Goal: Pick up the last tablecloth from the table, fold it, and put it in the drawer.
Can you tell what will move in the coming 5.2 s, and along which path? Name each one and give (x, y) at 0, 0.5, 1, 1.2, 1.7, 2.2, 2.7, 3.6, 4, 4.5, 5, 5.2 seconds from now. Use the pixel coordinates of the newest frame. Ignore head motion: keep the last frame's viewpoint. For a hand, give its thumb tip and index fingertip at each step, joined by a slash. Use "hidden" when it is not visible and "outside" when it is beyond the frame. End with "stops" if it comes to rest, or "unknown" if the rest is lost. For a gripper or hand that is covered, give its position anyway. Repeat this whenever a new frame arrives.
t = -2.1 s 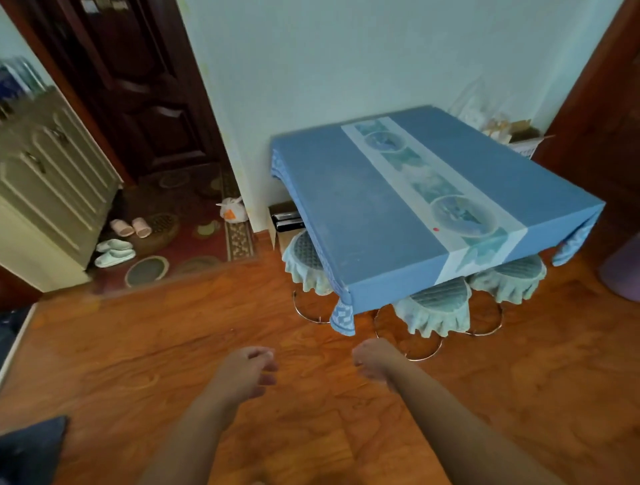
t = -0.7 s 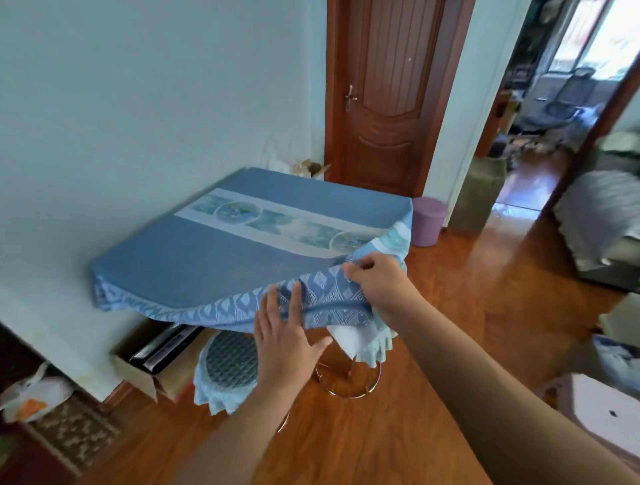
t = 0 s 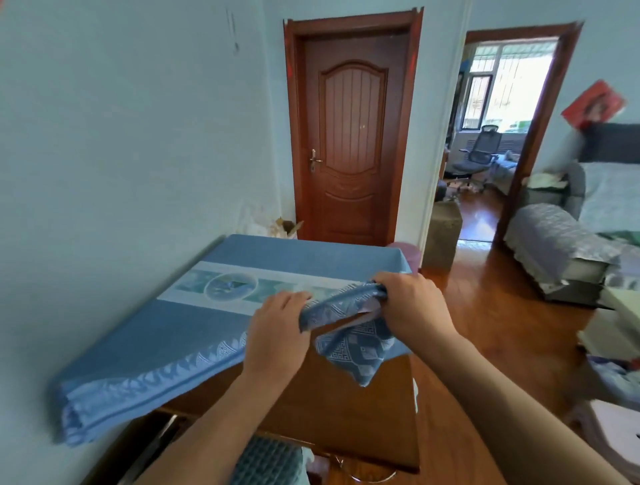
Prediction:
blue patterned tablecloth: (255, 295) (289, 264) (442, 210) (561, 225) outside outside outside outside outside outside outside outside
left hand: (309, 322)/(309, 302) (189, 288)/(197, 283) (344, 129)/(358, 127) (499, 56)/(497, 53) outside outside outside outside outside outside outside outside
right hand: (378, 298)/(373, 291) (441, 231)/(427, 221) outside outside unknown

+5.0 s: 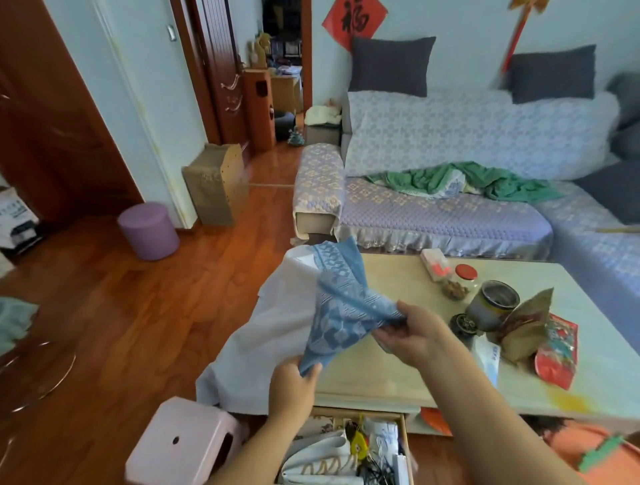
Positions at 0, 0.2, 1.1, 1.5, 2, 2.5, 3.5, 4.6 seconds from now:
blue patterned tablecloth: (290, 325) (317, 285) (277, 304) (325, 259) (302, 137) (293, 183) (308, 311) (312, 282)
left hand: (324, 363)/(318, 364) (319, 319)/(327, 319) (307, 347)/(287, 324) (225, 274)/(227, 274) (192, 46)/(198, 55) (188, 98)/(195, 102) (292, 369)/(290, 358) (187, 346)/(192, 331)
right hand: (390, 304)/(375, 305) (448, 306)/(450, 301) (373, 280)/(353, 271) (428, 207)/(418, 205) (441, 38)/(439, 35) (527, 149)/(508, 151) (329, 346)/(317, 334) (396, 235)/(378, 216)

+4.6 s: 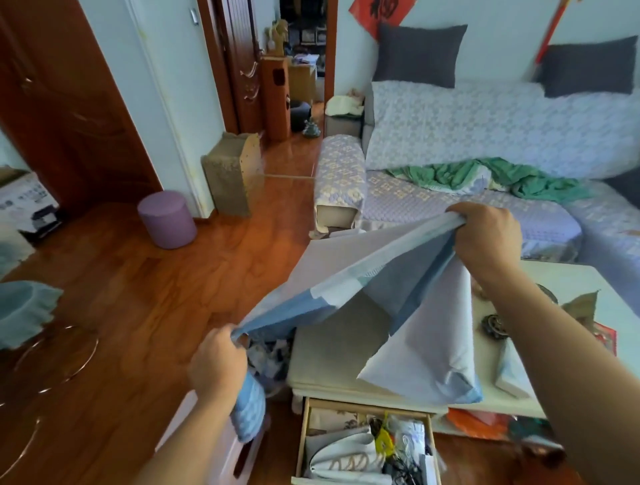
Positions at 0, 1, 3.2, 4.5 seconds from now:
blue patterned tablecloth: (370, 280) (360, 404) (308, 411) (294, 408)
left hand: (236, 341)/(239, 325) outside (86, 469)/(102, 473) (28, 458)/(41, 458)
right hand: (468, 233)/(445, 213) (499, 416)/(461, 397) outside outside

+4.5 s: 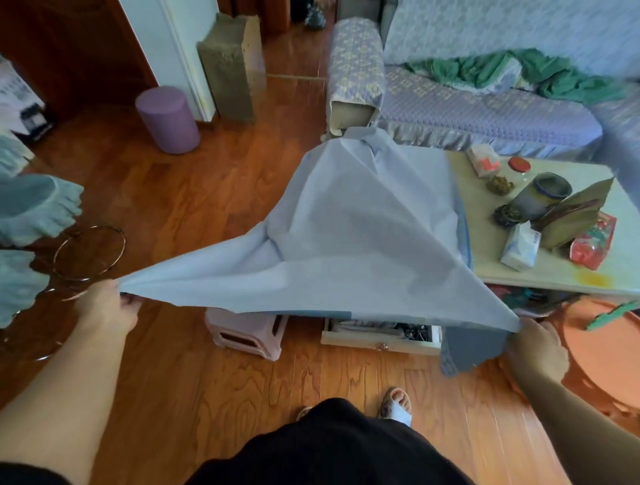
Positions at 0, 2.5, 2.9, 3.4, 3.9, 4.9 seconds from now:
blue patterned tablecloth: (350, 245) (407, 217) (349, 193) (357, 197) (410, 183) (429, 212)
left hand: (129, 280)/(136, 285) (328, 278)/(327, 255) (346, 278)/(348, 254) (334, 249)/(346, 268) (222, 119)/(225, 138) (369, 202)/(376, 220)
right hand: (514, 342)/(513, 334) (593, 201)/(571, 201) (364, 194)/(371, 213) (352, 251)/(357, 269) (631, 31)/(628, 40) (559, 156)/(550, 169)

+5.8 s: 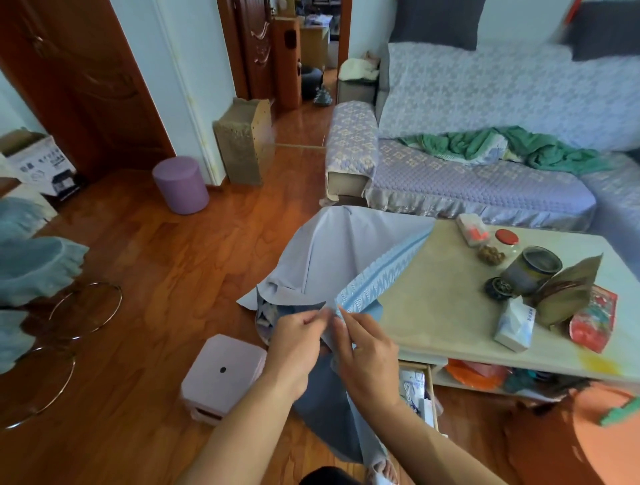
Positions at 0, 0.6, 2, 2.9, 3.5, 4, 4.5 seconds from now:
blue patterned tablecloth: (330, 285) (336, 283) (337, 294) (330, 281) (327, 181) (217, 43) (105, 53)
left hand: (330, 307)/(343, 312) (324, 303)/(334, 308) (276, 169)/(283, 160) (272, 150)/(275, 139) (182, 42)/(188, 33) outside outside
right hand: (339, 319)/(336, 307) (322, 322)/(320, 311) (432, 410)/(432, 414) (416, 436)/(416, 445) (505, 205)/(490, 197) outside outside

